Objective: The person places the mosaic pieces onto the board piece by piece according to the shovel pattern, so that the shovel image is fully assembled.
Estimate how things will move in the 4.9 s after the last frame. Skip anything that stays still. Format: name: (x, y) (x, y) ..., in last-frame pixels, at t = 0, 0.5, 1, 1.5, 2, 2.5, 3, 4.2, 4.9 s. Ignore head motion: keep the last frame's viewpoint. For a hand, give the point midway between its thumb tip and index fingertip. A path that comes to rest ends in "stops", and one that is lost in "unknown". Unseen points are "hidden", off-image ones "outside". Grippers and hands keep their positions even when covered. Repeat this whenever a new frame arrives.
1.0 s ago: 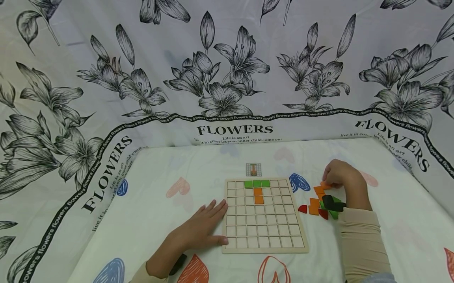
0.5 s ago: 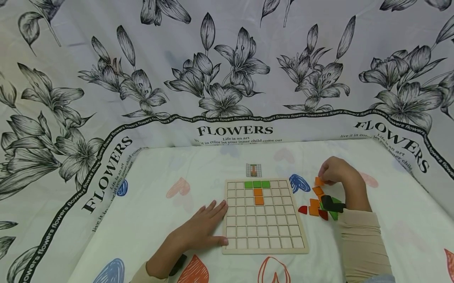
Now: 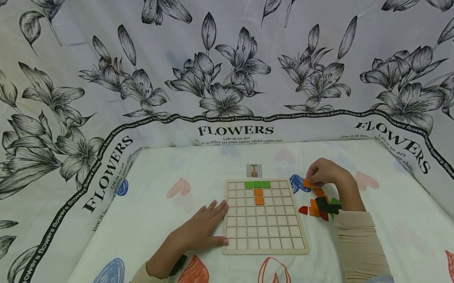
orange square tile: (309, 183) (294, 187) (278, 193) (263, 204) (260, 207) (260, 210) stops
right hand: (304, 183) (290, 184) (275, 192) (261, 202) (257, 204) (257, 209) (259, 216) (314, 196) (308, 199)

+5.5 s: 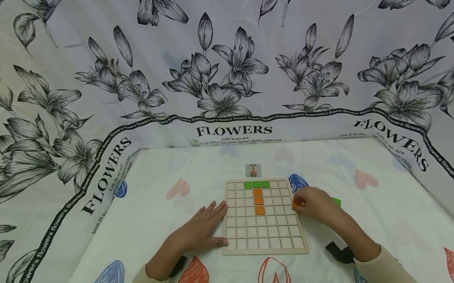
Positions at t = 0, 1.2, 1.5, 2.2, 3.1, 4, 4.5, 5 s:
orange square tile: (297, 205) (260, 222) (252, 224) stops
orange square tile: (323, 199) (323, 199) (323, 199) (323, 199) (323, 199) (314, 197) (309, 196) (303, 196)
orange square tile: (313, 203) (313, 203) (313, 203) (313, 203) (313, 203) (313, 203) (305, 202) (302, 204)
right hand: (291, 208) (254, 227) (246, 228) (245, 227) (272, 228) (311, 202) (306, 201) (300, 200)

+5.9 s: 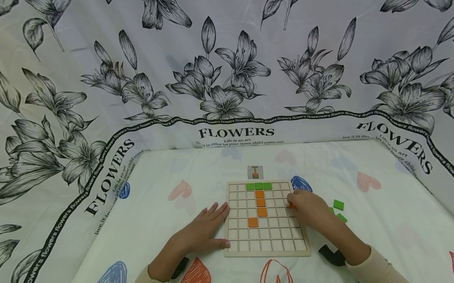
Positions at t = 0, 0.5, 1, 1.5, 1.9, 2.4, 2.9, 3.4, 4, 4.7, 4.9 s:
orange square tile: (291, 205) (279, 216) (268, 225) (262, 223) stops
orange square tile: hidden hidden (304, 207) (304, 207) (304, 207) (304, 206) (303, 206) (301, 204) (293, 209) (280, 221) (277, 221)
right hand: (286, 210) (273, 222) (260, 230) (257, 231) (262, 232) (300, 212) (299, 211) (296, 210) (287, 215) (272, 226) (269, 226)

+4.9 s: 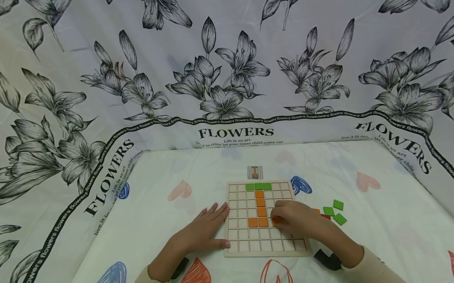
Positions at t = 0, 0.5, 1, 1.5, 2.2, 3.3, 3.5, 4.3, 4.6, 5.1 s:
orange square tile: (316, 211) (316, 211) (316, 211) (312, 211) (308, 203) (271, 232) (267, 235) stops
right hand: (269, 226) (267, 227) (270, 225) (305, 217) (303, 212) (265, 238) (262, 240) (261, 241) (264, 239) (271, 241)

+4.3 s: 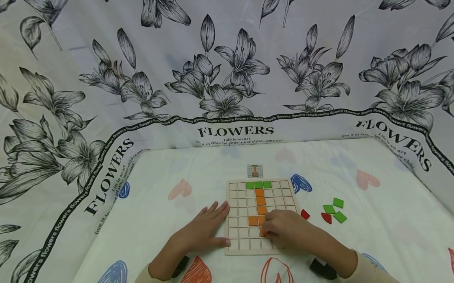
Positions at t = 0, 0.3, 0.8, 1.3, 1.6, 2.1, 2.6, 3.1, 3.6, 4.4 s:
green square tile: (338, 203) (338, 203) (338, 203) (328, 201) (322, 200) (313, 198) (309, 196) (305, 194) (281, 210) (253, 229)
green square tile: (329, 209) (329, 209) (329, 209) (327, 209) (326, 208) (317, 204) (309, 201) (309, 205) stops
right hand: (261, 239) (264, 237) (272, 239) (318, 207) (323, 208) (303, 205) (299, 206) (295, 199) (273, 210) (246, 229)

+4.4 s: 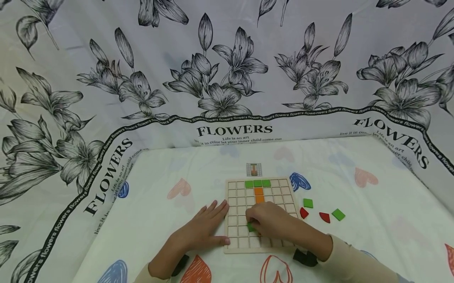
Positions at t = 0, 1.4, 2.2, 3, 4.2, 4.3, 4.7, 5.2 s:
green square tile: (308, 203) hidden (307, 202) (296, 208) (274, 229) stops
right hand: (245, 227) (276, 220) (303, 205) (290, 211) (268, 236) (269, 236) (289, 219) (300, 219)

